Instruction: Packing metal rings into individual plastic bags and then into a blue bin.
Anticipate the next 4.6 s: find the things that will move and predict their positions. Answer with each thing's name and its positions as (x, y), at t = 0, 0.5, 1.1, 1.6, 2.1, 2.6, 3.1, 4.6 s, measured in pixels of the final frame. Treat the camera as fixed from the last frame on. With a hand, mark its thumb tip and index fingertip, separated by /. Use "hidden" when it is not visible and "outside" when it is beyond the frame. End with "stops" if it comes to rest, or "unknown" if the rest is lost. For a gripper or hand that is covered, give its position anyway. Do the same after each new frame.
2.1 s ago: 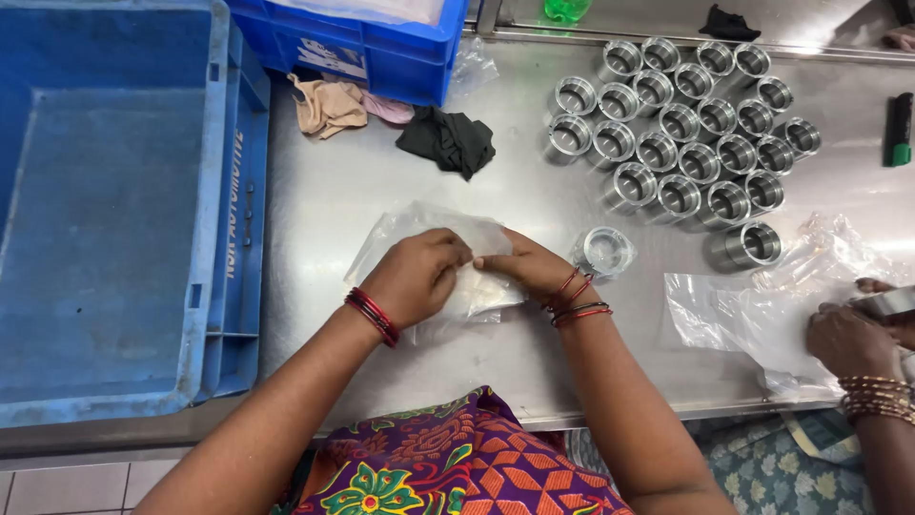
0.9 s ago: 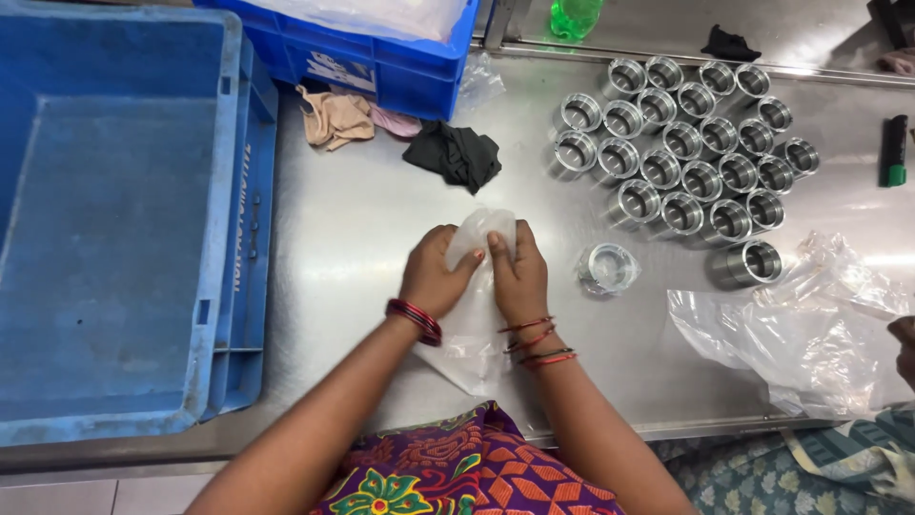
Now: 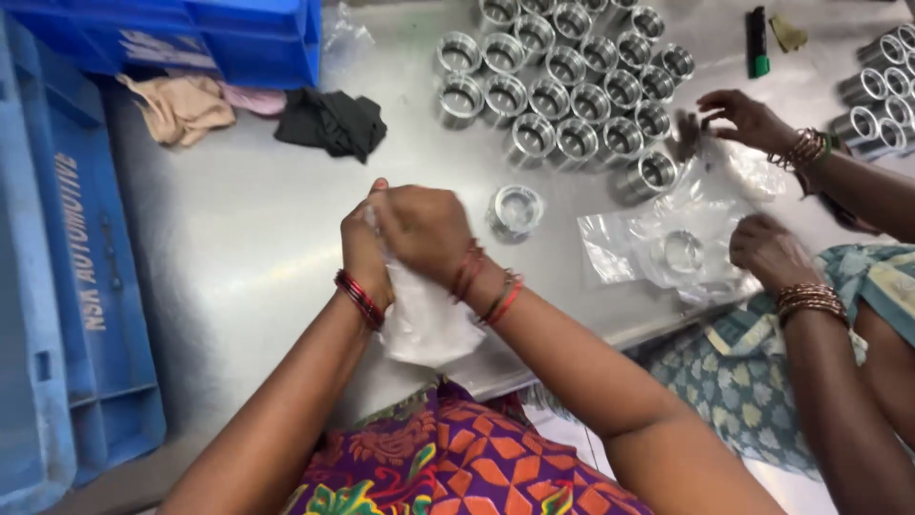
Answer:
stack of clear plastic bags: (423, 298) (412, 293) (405, 276) (359, 337) (337, 271) (328, 278) stops
bagged metal ring: (516, 210) (516, 210) (516, 210) (439, 207) (315, 191) stops
metal ring: (532, 139) (532, 139) (532, 139) (532, 139) (532, 139) (532, 139) (532, 139) (479, 258)
left hand: (372, 184)/(392, 200) (358, 180)/(385, 208) (416, 243)/(412, 215) (375, 318)/(393, 271) (386, 279)/(400, 216) (389, 267)/(397, 263) (399, 263)/(406, 267) (435, 260)/(437, 254)
right hand: (374, 201)/(376, 211) (394, 202)/(415, 224) (441, 209)/(448, 217) (424, 229)/(450, 186) (474, 216)/(466, 203) (438, 269)/(448, 239) (442, 264)/(448, 268) (496, 272)/(475, 234)

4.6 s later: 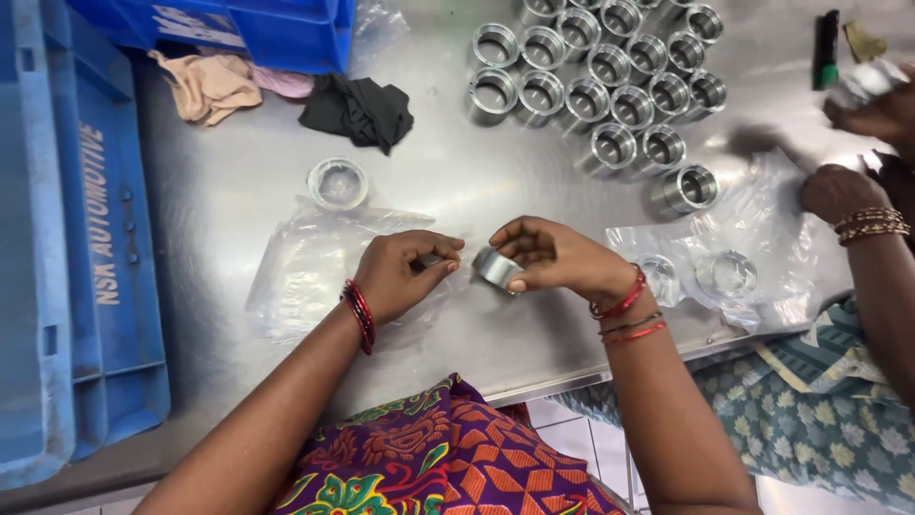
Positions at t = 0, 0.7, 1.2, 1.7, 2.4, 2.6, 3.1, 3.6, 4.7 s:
metal ring: (497, 267) (422, 228) (475, 216) (527, 199) (452, 156) stops
metal ring: (492, 94) (492, 94) (492, 94) (492, 94) (492, 94) (492, 94) (502, 128) (441, 259) (499, 207)
left hand: (451, 266)/(454, 260) (424, 201)/(426, 199) (457, 242)/(450, 234) (439, 244)/(437, 231) (443, 265)/(439, 258) (417, 241)/(417, 238) (434, 260)/(436, 253) (440, 259)/(439, 254) (396, 263)/(396, 243)
right hand: (514, 286)/(496, 242) (465, 290)/(475, 191) (477, 215)/(476, 206) (519, 209)/(528, 196) (459, 251)/(469, 237) (467, 255)/(473, 236) (508, 167)/(490, 108) (474, 247)/(475, 232) (494, 220)/(504, 208)

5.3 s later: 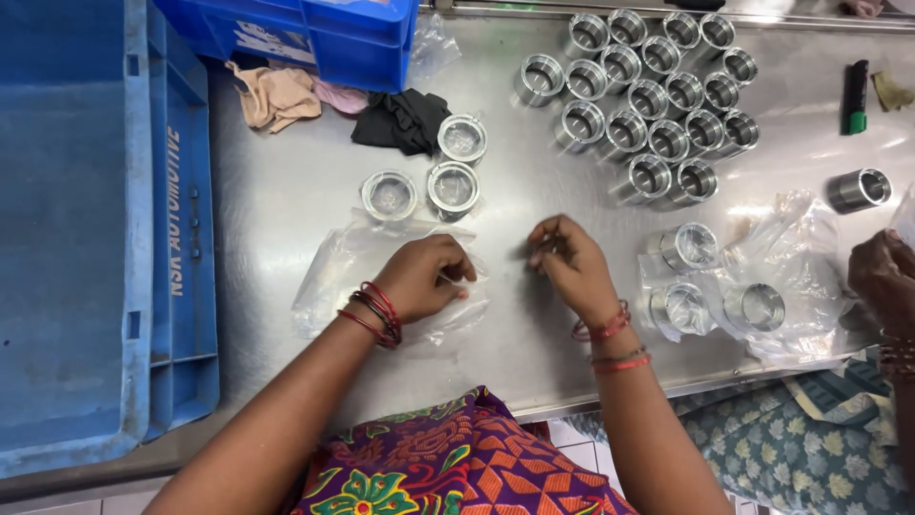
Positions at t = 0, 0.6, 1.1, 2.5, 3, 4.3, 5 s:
metal ring: (580, 123) (580, 123) (580, 123) (515, 261) (481, 252) (520, 182) (520, 182)
metal ring: (646, 179) (646, 179) (646, 179) (646, 179) (646, 179) (646, 179) (543, 260)
left hand: (470, 290)/(467, 272) (473, 275)/(482, 272) (483, 263)/(480, 260) (495, 263)/(496, 253) (501, 237)/(496, 236) (495, 272)/(484, 271) (485, 287)/(480, 279)
right hand: (553, 253)/(536, 235) (537, 262)/(529, 261) (535, 262)/(522, 259) (518, 259)/(527, 235) (477, 257)/(477, 227) (612, 223)/(648, 201) (552, 277)/(552, 227)

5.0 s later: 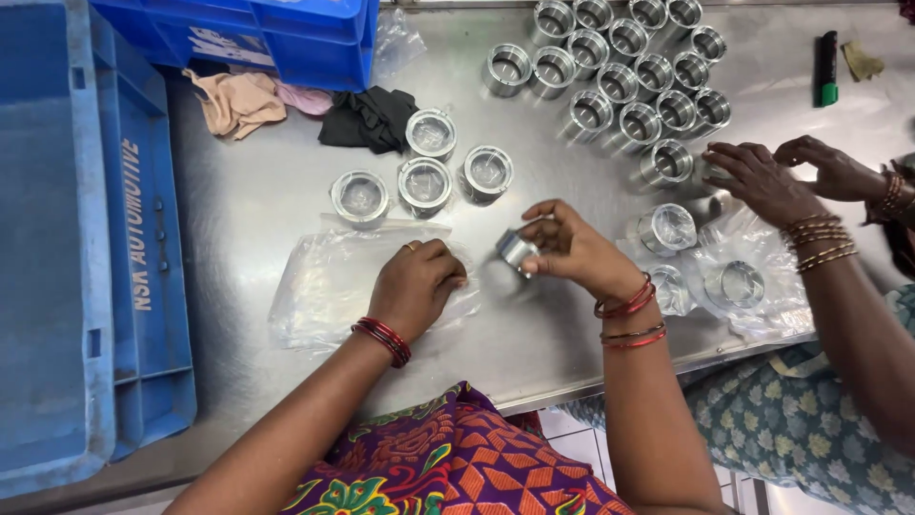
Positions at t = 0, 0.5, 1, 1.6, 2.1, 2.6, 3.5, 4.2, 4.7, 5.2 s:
metal ring: (516, 252) (477, 275) (443, 262) (440, 255) (453, 248) (490, 192) (476, 180) stops
left hand: (461, 283)/(455, 275) (446, 270)/(449, 263) (433, 244)/(432, 244) (468, 241)/(462, 237) (439, 270)/(435, 260) (457, 298)/(454, 288) (447, 274)/(449, 261) (439, 277)/(450, 255) (451, 288)/(445, 273) (436, 270)/(434, 267)
right hand: (528, 268)/(526, 218) (480, 281)/(482, 248) (455, 294)/(445, 243) (444, 276)/(447, 212) (482, 247)/(451, 215) (502, 222)/(496, 185) (459, 273)/(458, 279) (461, 270)/(462, 276) (454, 275)/(464, 283) (565, 152)/(596, 136)

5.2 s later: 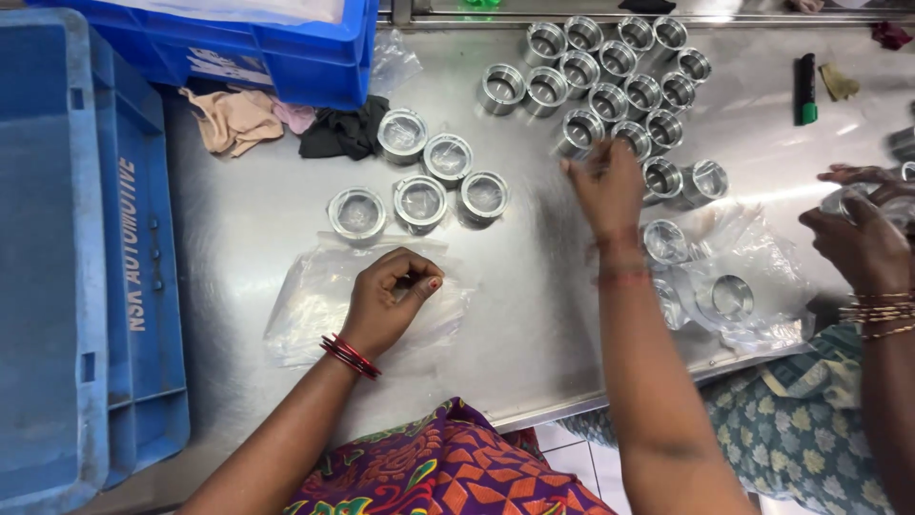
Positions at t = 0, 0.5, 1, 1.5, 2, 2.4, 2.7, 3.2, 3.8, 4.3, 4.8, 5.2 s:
metal ring: (582, 132) (546, 187) (416, 286) (366, 298) (371, 293) (406, 267) (419, 253) (455, 275) (493, 222) stops
left hand: (437, 284)/(435, 281) (447, 286)/(451, 276) (422, 277)/(426, 269) (380, 286)/(376, 274) (370, 267)/(373, 267) (410, 242)/(410, 243) (454, 236)/(444, 235) (439, 296)/(434, 292) (448, 332)/(444, 320) (432, 304)/(434, 296) (436, 312)/(434, 303) (442, 317)/(438, 309)
right hand: (561, 166)/(592, 151) (534, 203)/(565, 161) (476, 304)/(475, 260) (398, 291)/(398, 280) (404, 331)/(410, 251) (399, 317)/(411, 230) (408, 288)/(425, 216) (473, 276)/(445, 256) (513, 255)/(502, 219) (483, 279)/(475, 274) (486, 294)/(489, 275) (606, 138)/(675, 126)

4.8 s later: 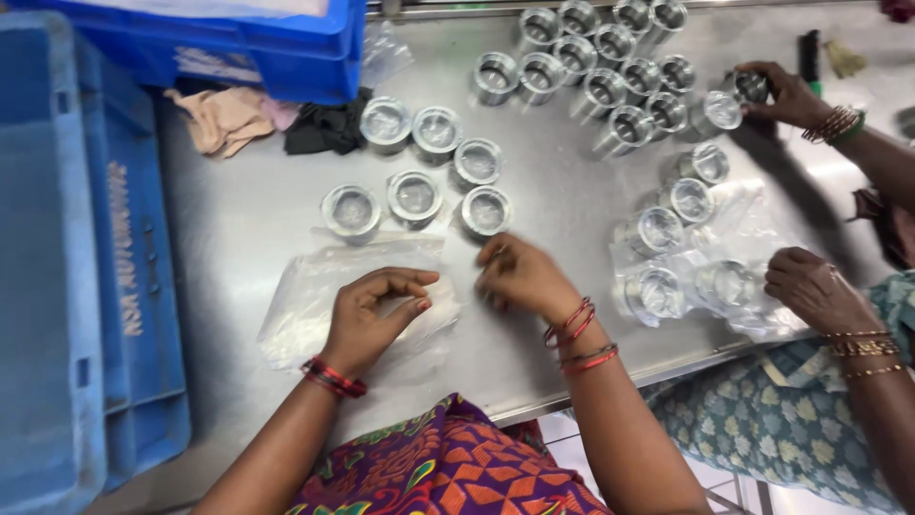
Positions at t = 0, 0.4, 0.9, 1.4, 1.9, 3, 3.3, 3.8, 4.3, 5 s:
metal ring: (629, 129) (628, 125) (472, 299) (412, 289) (475, 290) (522, 175) stops
metal ring: (495, 76) (495, 76) (495, 76) (495, 76) (495, 76) (495, 76) (495, 76) (490, 104) (378, 290) (441, 270)
left hand: (427, 306)/(425, 297) (433, 312)/(429, 303) (433, 308)/(429, 298) (432, 291)/(421, 284) (449, 314)/(456, 296) (421, 287)/(421, 279) (402, 275)/(405, 272) (410, 282)/(414, 277) (413, 286)/(413, 280) (424, 297)/(421, 287)
right hand: (479, 287)/(482, 268) (598, 125)/(668, 110) (486, 295)/(484, 261) (427, 319)/(420, 283) (485, 286)/(469, 271) (439, 285)/(444, 260) (480, 212)/(484, 189) (484, 137)/(486, 79) (471, 284)/(467, 247) (472, 279)/(441, 260)

